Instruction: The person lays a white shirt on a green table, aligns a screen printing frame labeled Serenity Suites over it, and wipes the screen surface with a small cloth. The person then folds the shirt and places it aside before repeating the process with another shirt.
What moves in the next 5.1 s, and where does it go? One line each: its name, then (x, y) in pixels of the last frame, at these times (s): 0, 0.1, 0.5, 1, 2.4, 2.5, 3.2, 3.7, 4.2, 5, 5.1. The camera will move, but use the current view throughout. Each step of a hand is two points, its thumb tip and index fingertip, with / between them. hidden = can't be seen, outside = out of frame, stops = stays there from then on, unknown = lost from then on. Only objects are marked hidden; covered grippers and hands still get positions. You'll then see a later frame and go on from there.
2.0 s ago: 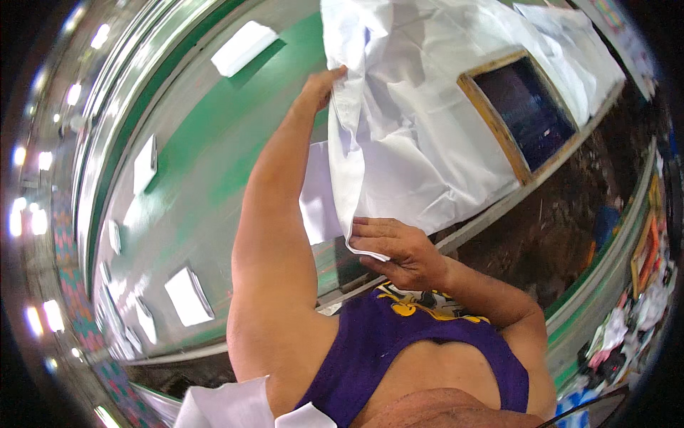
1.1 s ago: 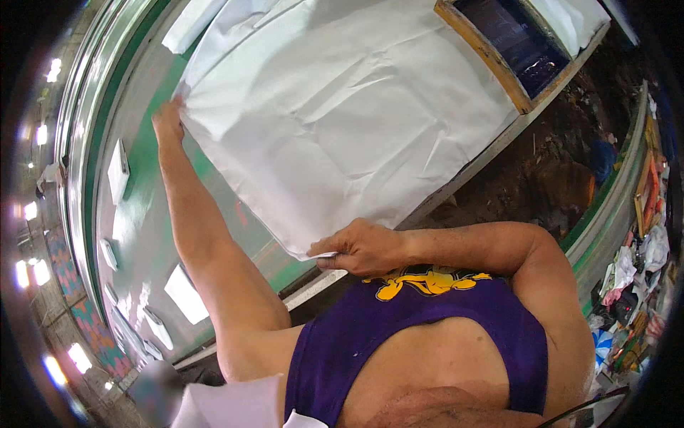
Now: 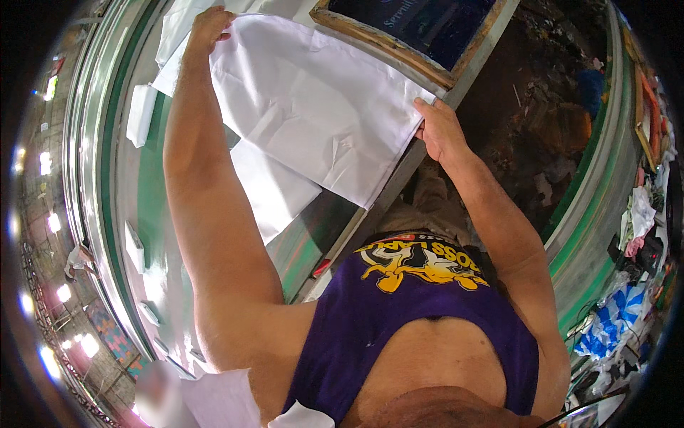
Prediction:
large white fabric sheet: (315, 102) (314, 103) (323, 106) (293, 95) outside outside outside outside outside outside outside
left hand: (232, 15)/(222, 11) (232, 18)/(223, 13) (252, 19)/(243, 7) (299, 141)/(278, 120) (312, 125)/(281, 126) (306, 125)/(279, 126) outside outside unknown
right hand: (415, 101)/(409, 96) (416, 100)/(410, 96) (426, 95)/(422, 94) (381, 117)/(376, 99) outside outside outside outside unknown

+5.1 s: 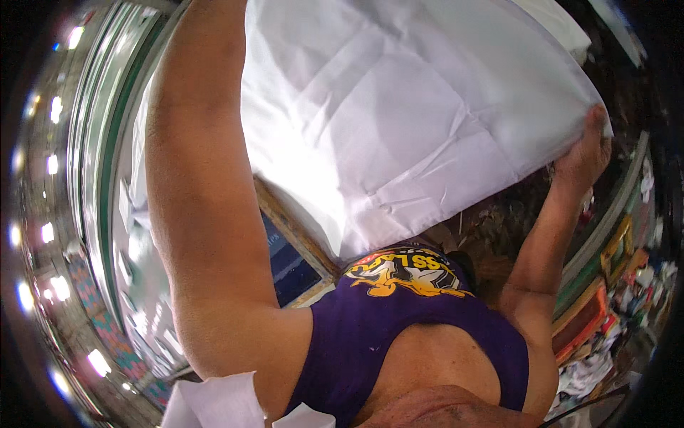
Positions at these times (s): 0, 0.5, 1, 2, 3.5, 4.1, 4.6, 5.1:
large white fabric sheet: (374, 123) (363, 125) (350, 136) (292, 125) (249, 147) (206, 160) (203, 169) (212, 162)
left hand: outside outside outside (203, 67)/(201, 65) (327, 196)/(321, 184) (354, 218)/(344, 196) (356, 194)/(337, 162) (305, 156)/(288, 109)
right hand: (598, 107)/(589, 100) (524, 113)/(523, 107) (527, 106)/(523, 105) (356, 238)/(350, 230) (353, 131)/(344, 100) (342, 132)/(340, 102) outside outside

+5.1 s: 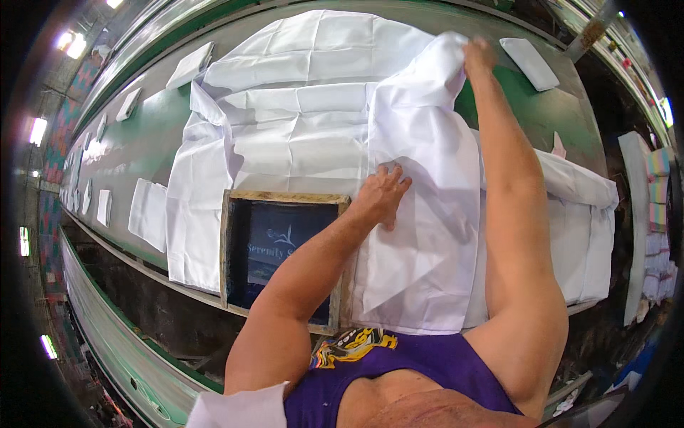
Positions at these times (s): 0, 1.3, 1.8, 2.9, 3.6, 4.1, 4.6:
large white fabric sheet: (315, 139) (295, 129) (299, 129) (310, 141) (325, 146) (304, 157) (305, 172)
left hand: (389, 225)/(414, 181) (206, 86)/(199, 98) (222, 67)/(223, 64) (240, 88)/(244, 86) (304, 95)/(318, 78) (274, 127)/(295, 115) (268, 107)/(284, 73)
right hand: (470, 47)/(472, 41) (390, 148)/(394, 109) (395, 154)/(398, 116) (386, 144)/(388, 112) (373, 138)/(388, 121) (331, 104)/(312, 60) (344, 144)/(338, 132)

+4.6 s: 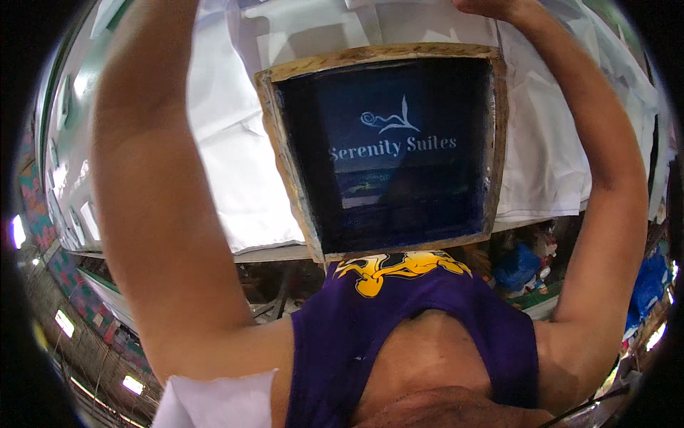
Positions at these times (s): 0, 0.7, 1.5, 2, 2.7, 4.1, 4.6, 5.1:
large white fabric sheet: (369, 24) (371, 12) (383, 8) (376, 2) (369, 14) outside stops
left hand: outside outside (255, 21)/outside outside (239, 28)/(206, 5) (280, 233)/(290, 220) (279, 231)/(283, 225) (541, 259)/(556, 255)
right hand: outside outside (511, 16)/outside outside (520, 15)/outside (490, 176)/(495, 162) (493, 184)/(498, 174) (553, 230)/(560, 224)

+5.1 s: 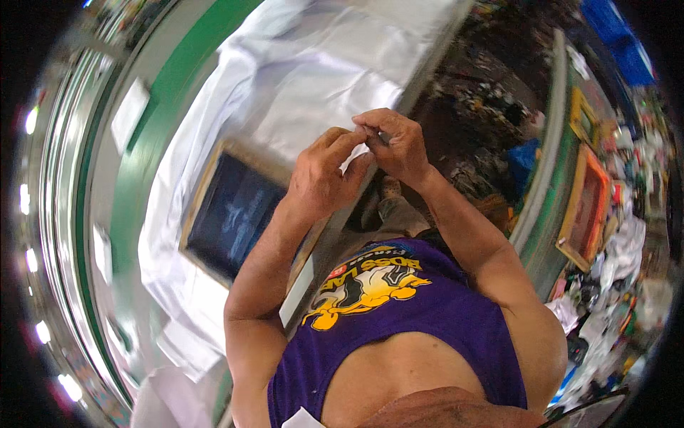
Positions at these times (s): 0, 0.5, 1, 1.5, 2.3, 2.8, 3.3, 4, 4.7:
small stained wiping cloth: hidden hidden hidden hidden (595, 181) (595, 181) (614, 163) (606, 126) (592, 92)
crumpled white rag scrap: hidden hidden hidden hidden (619, 155) (604, 183) (626, 169) (627, 131) (599, 121)
left hand: (362, 158)/(364, 140) (515, 112)/(518, 106) (548, 99)/(550, 97) (576, 94)/(575, 94) (581, 90)/(577, 91) (581, 97)/(578, 97) (594, 106)/(591, 108) (606, 115)/(606, 118) (596, 87)/(595, 90)
right hand: (360, 131)/(359, 121) (486, 99)/(489, 92) (529, 92)/(531, 89) (562, 94)/(558, 89) (571, 95)/(571, 97) (587, 194)/(589, 196) (628, 180)/(629, 187) (627, 144)/(627, 147) (597, 137)/(599, 136)

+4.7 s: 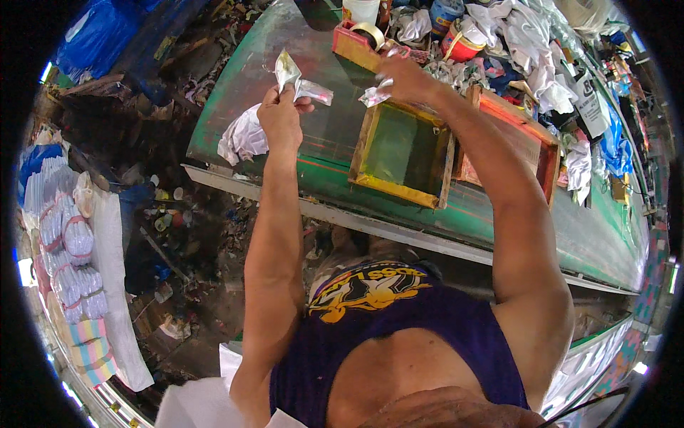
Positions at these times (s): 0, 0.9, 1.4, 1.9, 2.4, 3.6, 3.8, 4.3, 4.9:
small stained wiping cloth: (296, 83) (386, 94) (582, 208) (580, 350) (532, 410) (492, 423) (485, 425) outside outside
crumpled white rag scrap: (377, 92) (455, 80) hidden hidden hidden hidden hidden hidden hidden
left hand: (289, 82)/(293, 81) (380, 111)/(382, 103) (576, 212)/(577, 209) (579, 346)/(578, 347) (532, 411)/(532, 412) (491, 423)/(492, 422) (485, 426)/(484, 425) outside outside
right hand: (387, 80)/(379, 70) (405, 94)/(382, 96) (584, 212)/(588, 200) (569, 355)/(581, 356) (529, 413)/(531, 416) outside stops

